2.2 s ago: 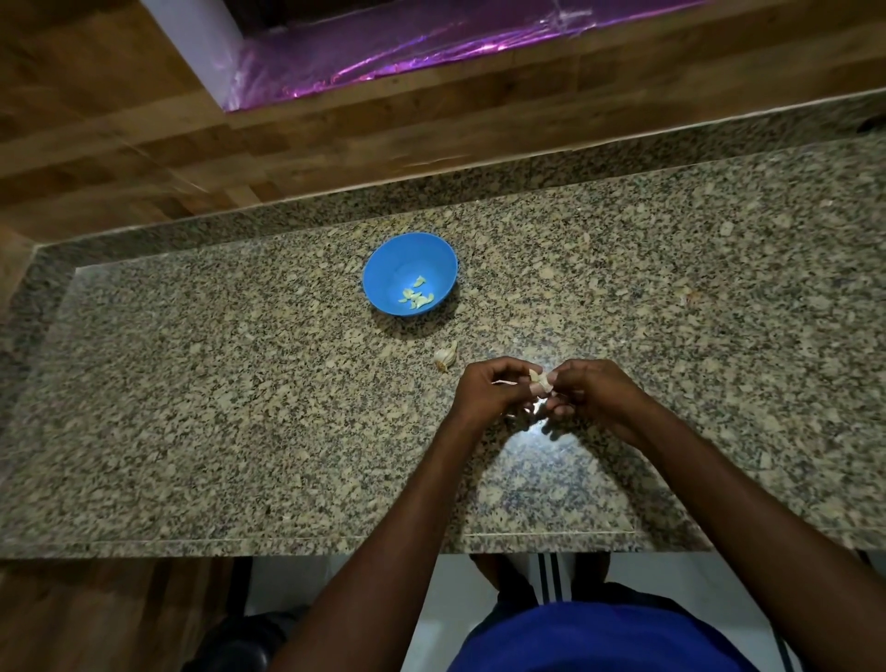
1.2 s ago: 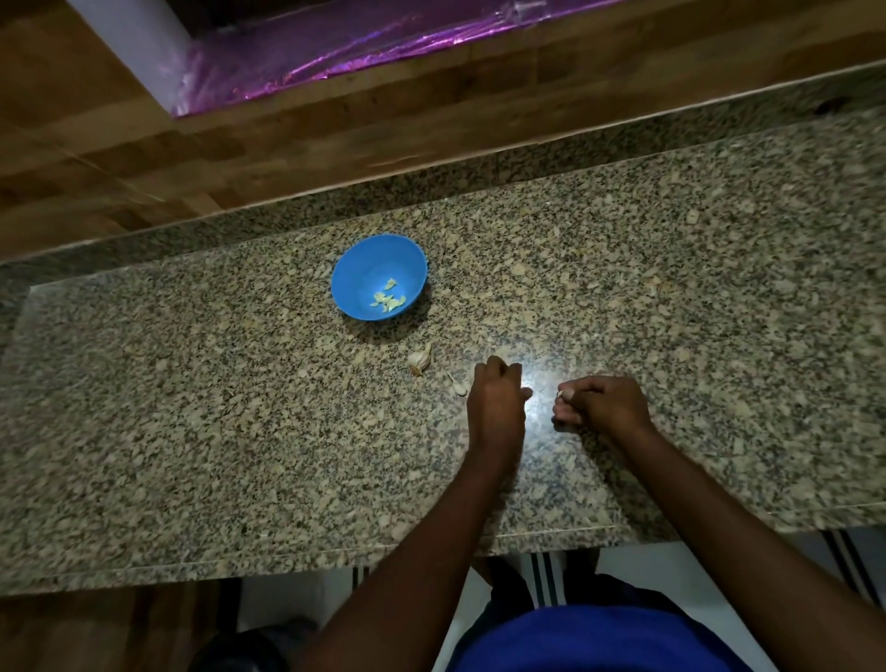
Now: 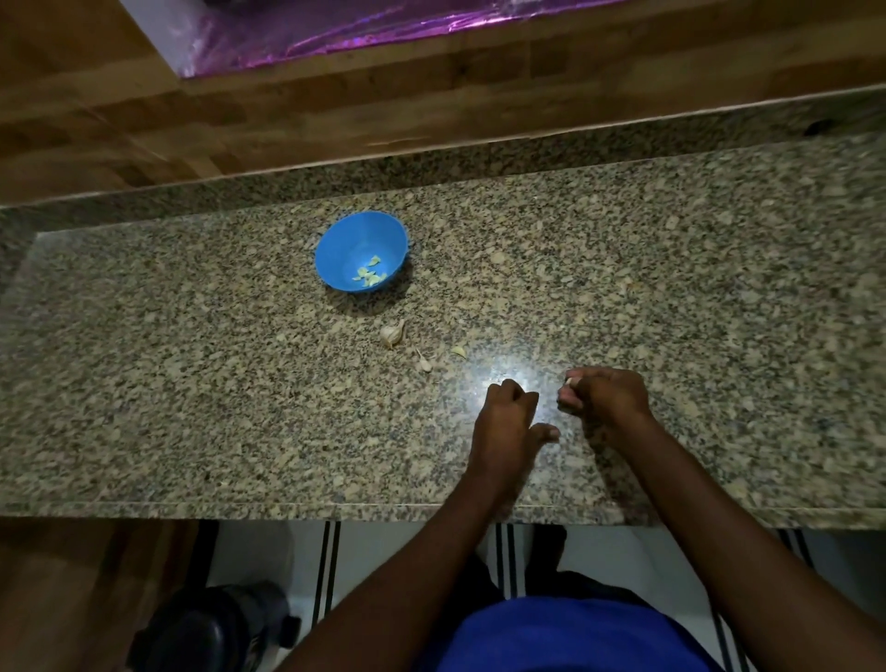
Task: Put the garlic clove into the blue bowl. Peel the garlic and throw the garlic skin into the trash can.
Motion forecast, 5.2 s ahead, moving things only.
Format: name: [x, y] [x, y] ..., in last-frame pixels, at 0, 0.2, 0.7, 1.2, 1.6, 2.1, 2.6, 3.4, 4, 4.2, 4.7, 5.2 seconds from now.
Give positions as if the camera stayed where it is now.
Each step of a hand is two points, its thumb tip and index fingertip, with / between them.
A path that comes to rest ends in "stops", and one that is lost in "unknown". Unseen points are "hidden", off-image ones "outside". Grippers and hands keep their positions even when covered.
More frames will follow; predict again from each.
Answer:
peeled garlic clove: [460, 351] [460, 351] [460, 351] [460, 351] [460, 351] [460, 351] [460, 351] [460, 351] [460, 351] [460, 351] [433, 310] [369, 260]
garlic skin: [569, 381] [570, 387] [445, 418] [105, 627] outside hidden hidden hidden hidden hidden hidden hidden
garlic skin scraps: hidden hidden [401, 431] outside outside hidden hidden hidden hidden hidden hidden hidden
left hand: [555, 429]/[529, 424] [513, 431]/[521, 436] [405, 434]/[405, 427] outside/[44, 669] outside outside outside outside [349, 393]/[361, 392] [400, 385]/[402, 377] [393, 379]/[398, 370] [387, 361]/[396, 355]
right hand: [573, 389]/[568, 383] [575, 394]/[569, 391] [445, 420]/[443, 426] [105, 631]/[102, 635] outside outside [174, 657]/[190, 632] outside [413, 375]/[407, 388] [461, 357]/[463, 358] [423, 308]/[426, 310] [387, 255]/[386, 263]

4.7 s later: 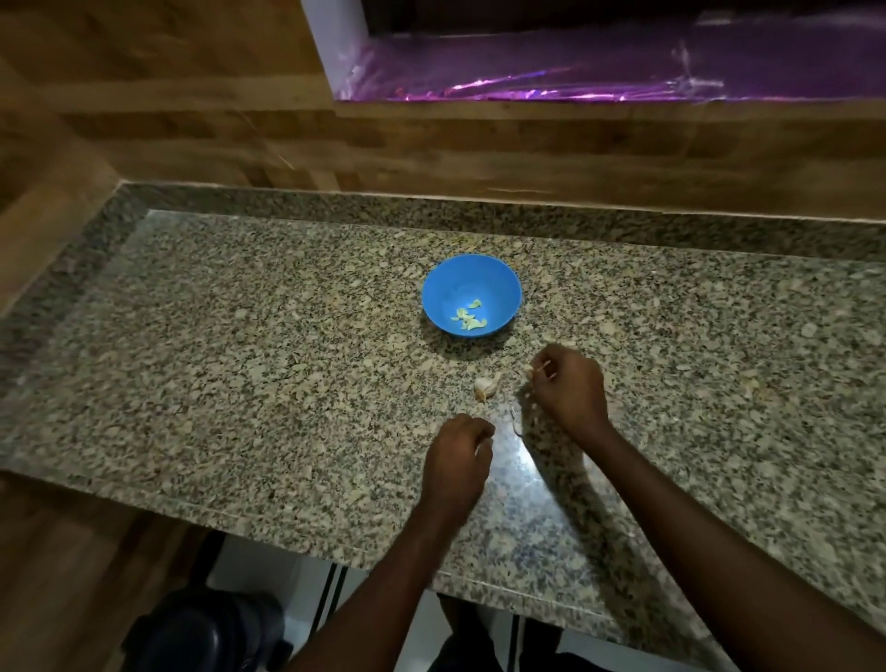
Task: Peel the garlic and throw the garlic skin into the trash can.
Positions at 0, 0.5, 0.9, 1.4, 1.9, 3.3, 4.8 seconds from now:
peeled garlic clove: [530, 369] [474, 304] stops
garlic clove with thin stem: [518, 427] [525, 434] [531, 440] [558, 430] [563, 429] [547, 424] [544, 416]
left hand: [486, 437]/[491, 429] [481, 416]/[490, 411] [511, 425]/[520, 428] [513, 414]/[525, 405] [504, 428]/[515, 416] [528, 424]/[536, 421] [535, 416]/[535, 419]
right hand: [533, 370]/[536, 373] [506, 308]/[501, 314] [544, 436]/[536, 433] [554, 434]/[548, 436] [563, 438]/[566, 437] [549, 438]/[549, 435] [555, 411]/[566, 448]

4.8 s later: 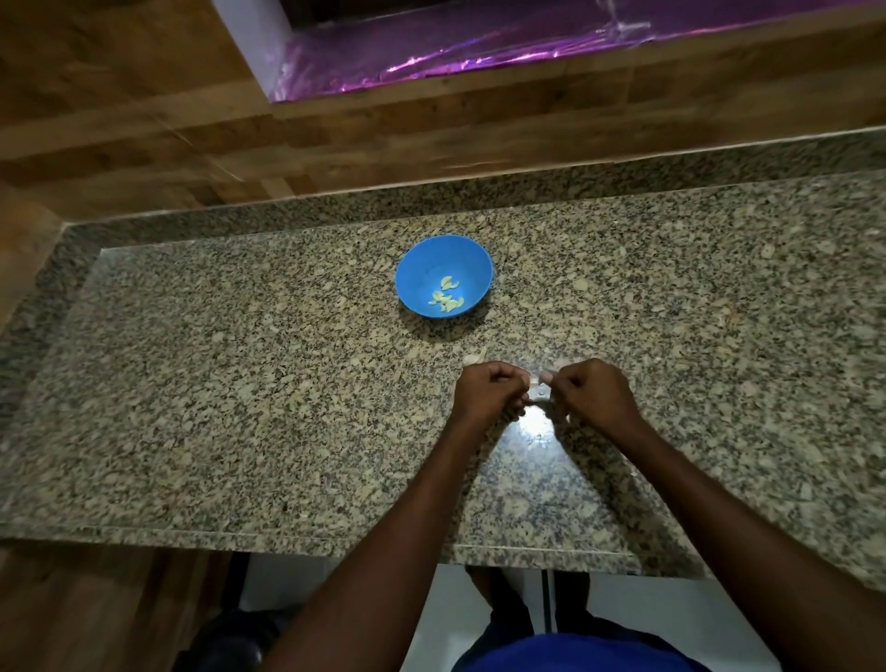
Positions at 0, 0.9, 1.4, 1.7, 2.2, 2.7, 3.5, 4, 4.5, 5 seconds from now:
garlic clove with thin stem: [534, 380] [550, 373] [540, 376] [540, 377] [545, 378] [556, 381] [563, 393] [556, 388] stops
left hand: [527, 382]/[527, 384] [546, 375]/[544, 372] [532, 377]/[533, 379] [534, 380]/[532, 380] [534, 379]/[539, 377] [549, 380]/[545, 379] [511, 399]/[525, 388] [546, 390]/[548, 386] [549, 390]/[549, 393] [541, 379]/[547, 393]
right hand: [544, 373]/[560, 406] [558, 376]/[567, 383] [547, 370]/[549, 386] [547, 373]/[546, 380] [552, 383]/[554, 401] [566, 393]/[571, 391] [566, 398]/[569, 400] [561, 395]/[562, 396] [562, 392]/[567, 396] [573, 390]/[571, 403]

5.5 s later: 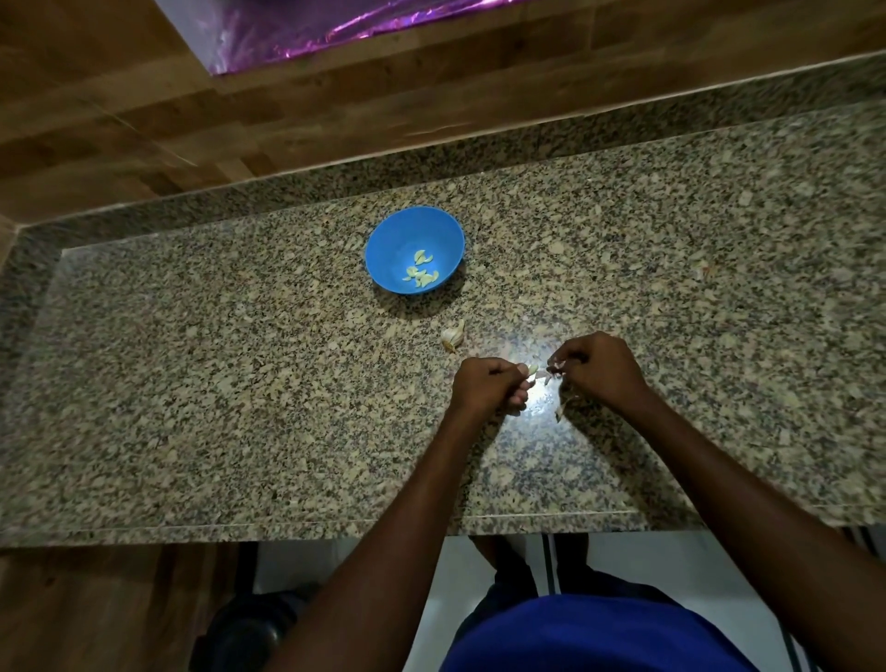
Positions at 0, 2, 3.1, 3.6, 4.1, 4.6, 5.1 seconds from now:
garlic clove with thin stem: [532, 371] hidden [540, 367] [535, 363] [544, 365] [543, 357] [546, 364]
left hand: [527, 370]/[526, 388] [484, 402]/[492, 392] [538, 363]/[537, 365] [531, 359]/[530, 365] [531, 360]/[529, 364] [541, 361]/[538, 357] [539, 362]/[540, 366]
right hand: [561, 363]/[549, 368] [531, 386]/[535, 388] [546, 362]/[550, 384] [537, 365]/[546, 382] [550, 360]/[543, 380] [544, 360]/[550, 371] [549, 365]/[551, 377]

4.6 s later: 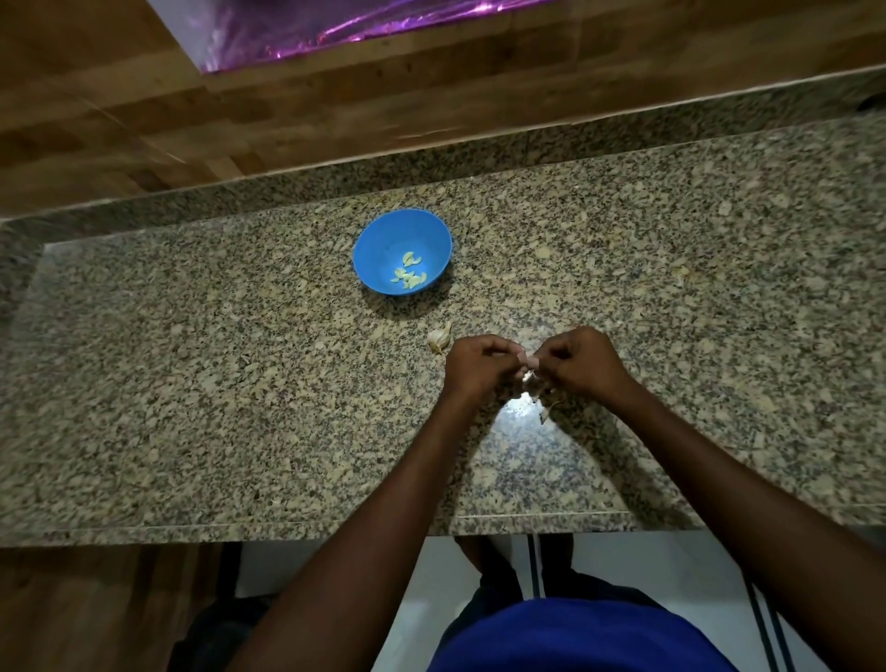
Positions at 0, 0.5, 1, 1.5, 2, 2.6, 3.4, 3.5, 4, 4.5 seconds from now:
right hand: [528, 362]/[534, 372] [533, 367]/[535, 379] [538, 372]/[533, 374] [536, 371]/[533, 374] [545, 368]/[541, 379] [528, 361]/[530, 371] [529, 359]/[535, 365] [530, 355]/[534, 364] [532, 356]/[529, 365] [531, 362]/[529, 368]

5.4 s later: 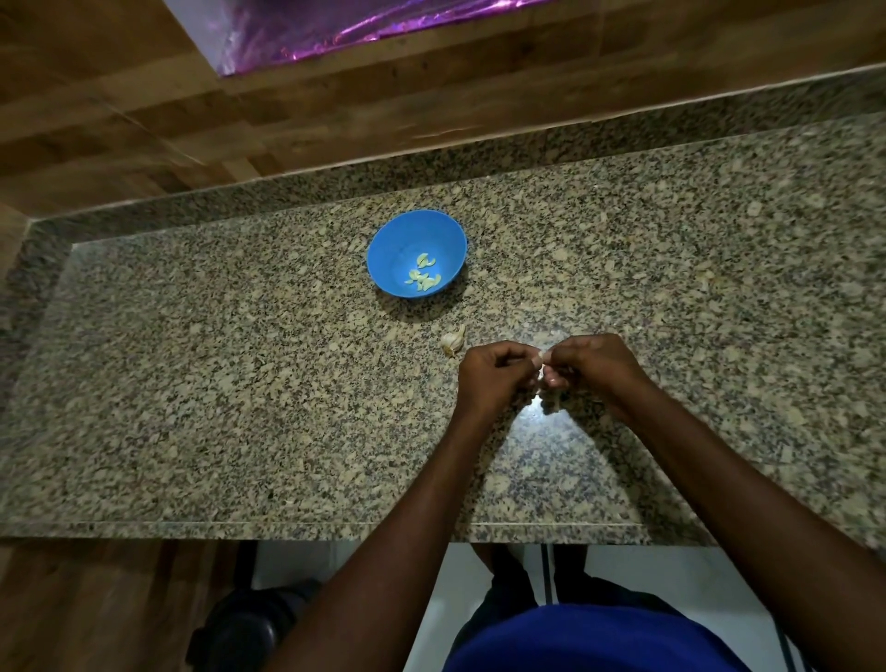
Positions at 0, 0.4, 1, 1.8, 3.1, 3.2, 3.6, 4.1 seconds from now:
garlic clove with thin stem: [541, 358] [534, 356] [522, 351] [507, 345] [507, 345] [507, 345] [507, 345] hidden
garlic skin pieces: hidden hidden [564, 392] [564, 392] [591, 403] [579, 406] [428, 464] outside
left hand: [539, 362]/[536, 360] [529, 361]/[533, 360] [519, 325]/[528, 304] [531, 396]/[523, 367] [531, 438]/[543, 430] [500, 438]/[512, 430] [392, 483]/[391, 480] outside
right hand: [547, 363]/[547, 367] [551, 366]/[554, 377] [601, 369]/[593, 370] [580, 400]/[586, 404] [594, 407]/[596, 401] [583, 409]/[586, 404] [429, 462]/[424, 453] outside

